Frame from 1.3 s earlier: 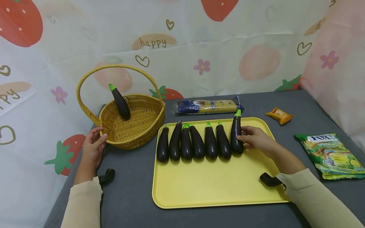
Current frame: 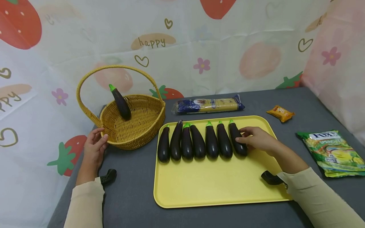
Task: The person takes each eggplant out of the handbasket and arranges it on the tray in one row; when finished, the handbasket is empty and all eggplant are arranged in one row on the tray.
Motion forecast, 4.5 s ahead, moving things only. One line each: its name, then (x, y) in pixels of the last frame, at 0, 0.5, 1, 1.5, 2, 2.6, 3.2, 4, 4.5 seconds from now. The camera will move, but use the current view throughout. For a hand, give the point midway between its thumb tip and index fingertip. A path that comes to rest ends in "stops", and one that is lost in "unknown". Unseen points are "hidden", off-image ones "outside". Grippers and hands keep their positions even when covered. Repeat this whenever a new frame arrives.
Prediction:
dark purple eggplant with green stem: (121, 103) (121, 103) (121, 103) (121, 103) (121, 103) (117, 105) (109, 115) (115, 119) (141, 117)
right hand: (231, 133) (231, 133) (215, 116) (151, 106) (131, 109) (119, 116) (115, 119) (119, 120) (141, 115)

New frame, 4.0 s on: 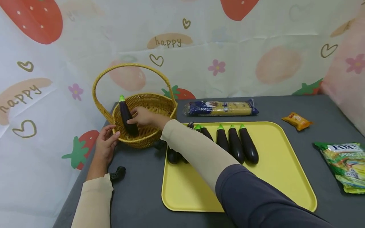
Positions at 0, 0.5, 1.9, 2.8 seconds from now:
dark purple eggplant with green stem: (127, 117) (154, 117) (261, 140) (263, 145)
right hand: (130, 118) (154, 115) (253, 132) (255, 135)

